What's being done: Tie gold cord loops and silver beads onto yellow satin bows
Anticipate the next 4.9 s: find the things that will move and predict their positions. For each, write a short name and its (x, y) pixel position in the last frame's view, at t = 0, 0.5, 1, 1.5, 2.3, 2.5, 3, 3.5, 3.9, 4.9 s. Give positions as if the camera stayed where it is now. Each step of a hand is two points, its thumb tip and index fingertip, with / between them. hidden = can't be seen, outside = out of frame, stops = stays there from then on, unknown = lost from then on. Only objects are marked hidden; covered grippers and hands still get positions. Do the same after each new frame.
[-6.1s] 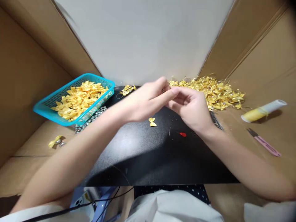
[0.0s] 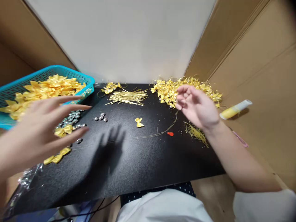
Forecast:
red needle threader: (170, 134) (170, 134) (170, 134) (170, 134) (171, 120) stops
long thin yellow thread: (157, 134) (158, 135) (160, 141) (152, 136) (155, 146) stops
left hand: (95, 132)/(100, 113) (88, 134)/(101, 118) unknown
right hand: (188, 85)/(181, 92) (189, 87)/(171, 100) unknown

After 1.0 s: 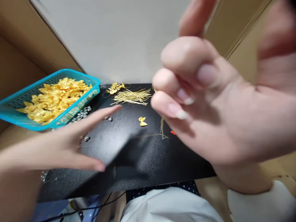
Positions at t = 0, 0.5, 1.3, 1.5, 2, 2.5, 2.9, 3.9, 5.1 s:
red needle threader: (173, 133) (173, 133) (173, 119) (175, 119) (173, 119) stops
long thin yellow thread: (160, 135) (155, 135) (159, 144) stops

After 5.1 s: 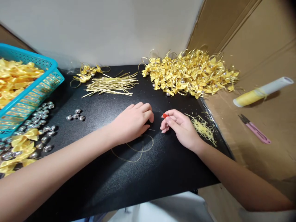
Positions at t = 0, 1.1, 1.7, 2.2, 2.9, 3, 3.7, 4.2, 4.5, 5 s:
red needle threader: (165, 116) (170, 137) (171, 134) (171, 128) (170, 120) (171, 118) (170, 120) hidden hidden hidden
left hand: (149, 126)/(150, 124) (151, 134)/(153, 125) (157, 157)/(157, 129) (148, 134)/(150, 126) (149, 139)/(151, 126) (147, 132)/(148, 127) (148, 134)/(144, 135) (147, 132)/(143, 133) (147, 132)/(144, 131) (152, 132)/(152, 129)
right hand: (166, 117)/(165, 119) (164, 133)/(174, 142) (164, 130)/(174, 140) (170, 118)/(177, 132) (162, 120)/(167, 124) (161, 120)/(168, 123) (160, 122)/(168, 125) (154, 136)/(162, 135) (156, 132)/(164, 133) (160, 129)/(169, 135)

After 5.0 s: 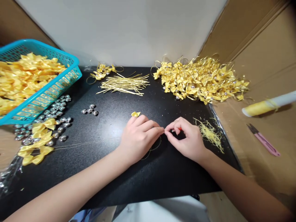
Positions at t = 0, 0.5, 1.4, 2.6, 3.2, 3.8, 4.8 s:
red needle threader: hidden (181, 129) (184, 144) (184, 145) (182, 146) (170, 136) (168, 132)
long thin yellow thread: (155, 148) (155, 148) (155, 148) (155, 148) (155, 148) (155, 148) (158, 141)
sewing needle: (164, 131) (163, 134) (168, 138) (168, 139) (167, 141) (165, 136) hidden
left hand: (162, 132)/(162, 130) (165, 137)/(162, 142) (169, 141)/(167, 146) (169, 142)/(167, 146) (169, 144)/(166, 148) (161, 137)/(162, 136) (151, 139)/(148, 143)
right hand: (170, 130)/(180, 136) (172, 131)/(178, 140) (172, 140)/(179, 156) (172, 140)/(180, 155) (170, 140)/(177, 154) (169, 138)/(169, 138) (169, 133)/(170, 134)

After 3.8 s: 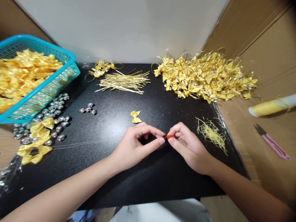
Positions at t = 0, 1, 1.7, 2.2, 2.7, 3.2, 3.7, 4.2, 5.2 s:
long thin yellow thread: (109, 140) (158, 142) (162, 129) (161, 129) (161, 129) (161, 129) (161, 129) stops
left hand: (161, 138)/(162, 137) (151, 139)/(148, 143) (159, 135)/(150, 133) (158, 137)/(149, 136) (158, 138)/(149, 136) (158, 138)/(149, 137) (158, 138)/(149, 137) (161, 138)/(161, 132) (161, 138)/(159, 131)

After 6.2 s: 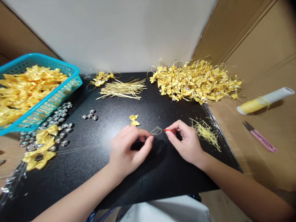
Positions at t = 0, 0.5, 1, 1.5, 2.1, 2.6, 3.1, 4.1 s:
red needle threader: (167, 130) (162, 133) (160, 134) (158, 138) (159, 141) (171, 132) (186, 122) (161, 112)
long thin yellow thread: (157, 130) (158, 130) (157, 130) (156, 129) (152, 133) (152, 133) (150, 135) (146, 138)
sewing needle: hidden hidden (153, 131) (147, 126) (140, 120) (142, 121) (141, 120) (138, 119)
left hand: (150, 137)/(150, 138) (155, 136)/(156, 136) (150, 131)/(151, 134) (149, 132)/(149, 136) (137, 121)/(137, 124) (137, 121)/(139, 124) (122, 113)/(124, 115) (132, 121)/(133, 123)
right hand: (168, 132)/(168, 133) (163, 136)/(163, 136) (162, 136)/(161, 137) (159, 140)/(157, 144) (160, 143)/(160, 149) (170, 133)/(171, 140) (188, 119)/(188, 126) (144, 126)/(163, 121)

